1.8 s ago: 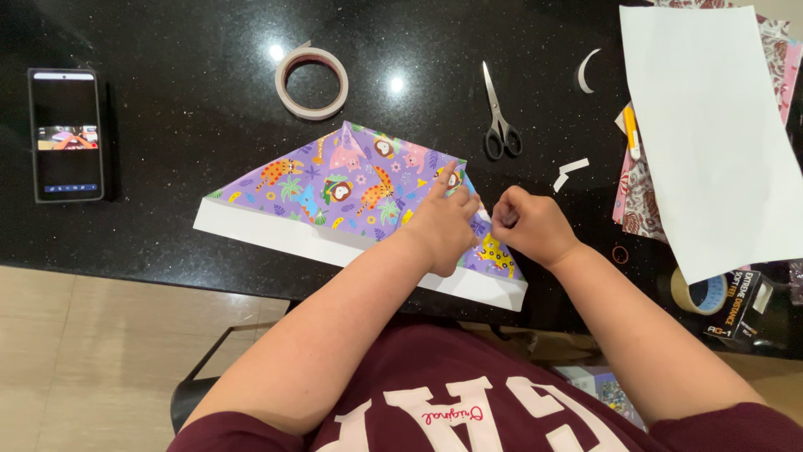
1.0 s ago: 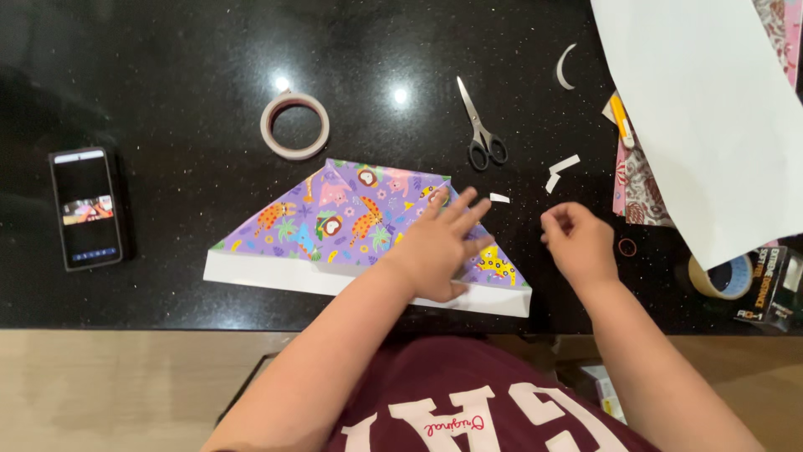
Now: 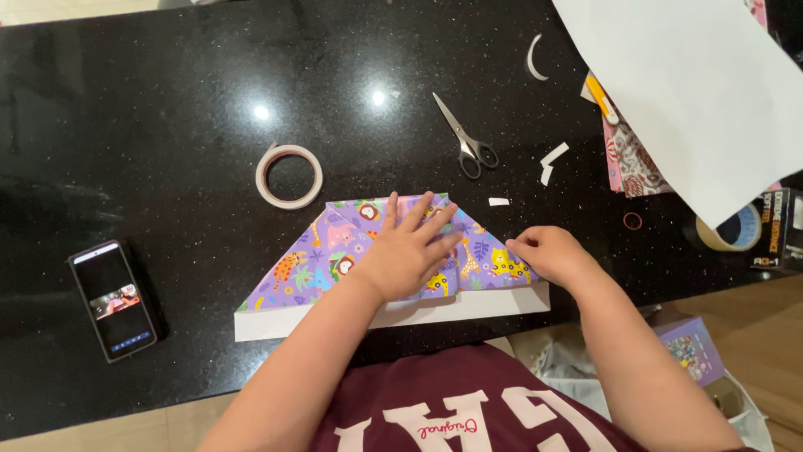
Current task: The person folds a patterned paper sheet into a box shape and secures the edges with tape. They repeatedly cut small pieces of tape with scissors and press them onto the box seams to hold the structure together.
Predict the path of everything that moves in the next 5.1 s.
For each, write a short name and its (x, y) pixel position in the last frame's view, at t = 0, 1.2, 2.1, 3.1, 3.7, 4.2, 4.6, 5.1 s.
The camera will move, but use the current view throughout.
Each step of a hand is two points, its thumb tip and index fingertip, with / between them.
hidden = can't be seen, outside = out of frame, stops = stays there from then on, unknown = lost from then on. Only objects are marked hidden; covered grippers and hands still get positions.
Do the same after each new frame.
purple animal-patterned paper: (383, 264) (392, 265) (372, 268) (356, 265) (359, 260) (357, 261) (354, 262) (361, 268)
left hand: (444, 263)/(457, 236) (435, 255)/(450, 221) (431, 236)/(421, 179) (419, 228)/(408, 172) (425, 234)/(415, 174) (424, 231)/(414, 174) (422, 232)/(411, 174) (356, 253)/(352, 227)
right hand: (509, 246)/(517, 249) (540, 220)/(465, 216) (484, 254)/(464, 212) (385, 310)/(435, 231) (346, 359)/(384, 274) (407, 296)/(439, 234) (368, 353)/(385, 280) (414, 291)/(431, 235)

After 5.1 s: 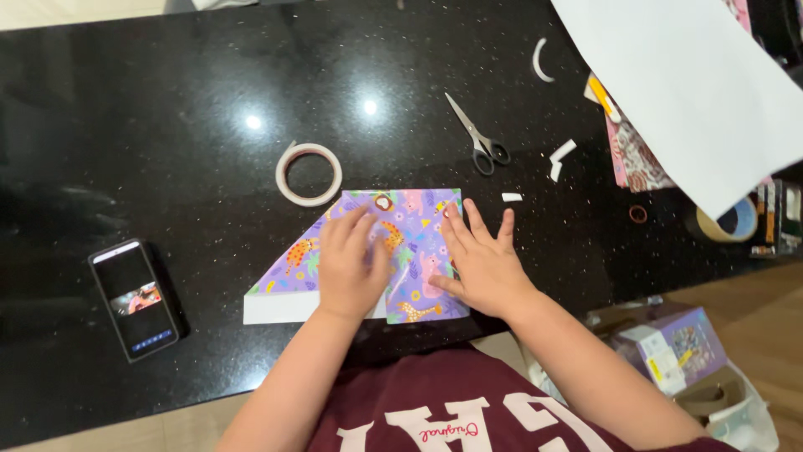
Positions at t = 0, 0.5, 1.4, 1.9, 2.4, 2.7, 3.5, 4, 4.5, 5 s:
purple animal-patterned paper: (383, 257) (368, 275) (369, 292) stops
white tape roll: (309, 175) (309, 175) (310, 190) (373, 204) (386, 224) (388, 240) (368, 259) (356, 232) (360, 240) (358, 252)
black-handled scissors: (478, 139) (478, 139) (478, 139) (478, 139) (478, 139) (478, 139) (478, 139) (482, 160) (469, 187) (437, 203)
left hand: (378, 242)/(374, 216) (337, 287)/(336, 243) (338, 189)/(265, 166) (383, 254)/(305, 148) (370, 224)/(356, 189) (362, 222)/(360, 207) (339, 209)/(348, 218) (323, 181)/(324, 170) (331, 169)/(337, 169) (347, 175)/(355, 182)
right hand: (434, 279)/(448, 223) (395, 229)/(377, 196) (413, 213)/(414, 178) (392, 205)/(380, 163) (389, 225)/(367, 176) (393, 245)/(370, 181) (454, 164)/(460, 148) (496, 187)/(506, 174) (475, 218)/(485, 200) (453, 235)/(474, 204)

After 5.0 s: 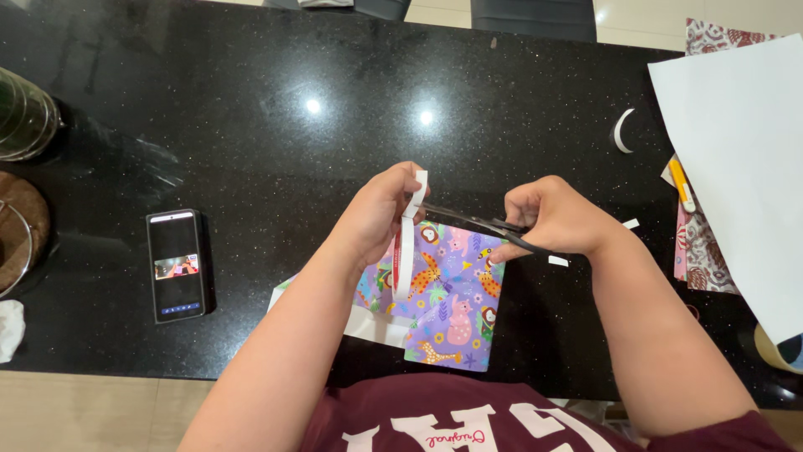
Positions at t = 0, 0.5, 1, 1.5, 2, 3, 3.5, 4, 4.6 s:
white tape roll: (404, 255) (406, 258) (306, 188) (301, 180) stops
black-handled scissors: (492, 227) (485, 224) (535, 202) (517, 198) stops
short piece of white tape: (420, 185) (420, 187) (350, 133) (391, 220) (374, 271) (367, 266) (368, 262) (366, 265) (361, 265)
left hand: (414, 182)/(420, 190) (415, 185)/(420, 191) (346, 139)/(335, 143) (392, 212)/(328, 127) (376, 268)/(294, 175) (363, 311)/(350, 281) (364, 312)/(349, 284) (361, 312)/(345, 276) (363, 311)/(347, 272)
right hand: (498, 261)/(524, 237) (488, 254)/(522, 234) (525, 223)/(558, 223) (513, 204)/(514, 202) (396, 252)/(387, 251) (378, 260)/(383, 261) (376, 257)/(383, 257) stops

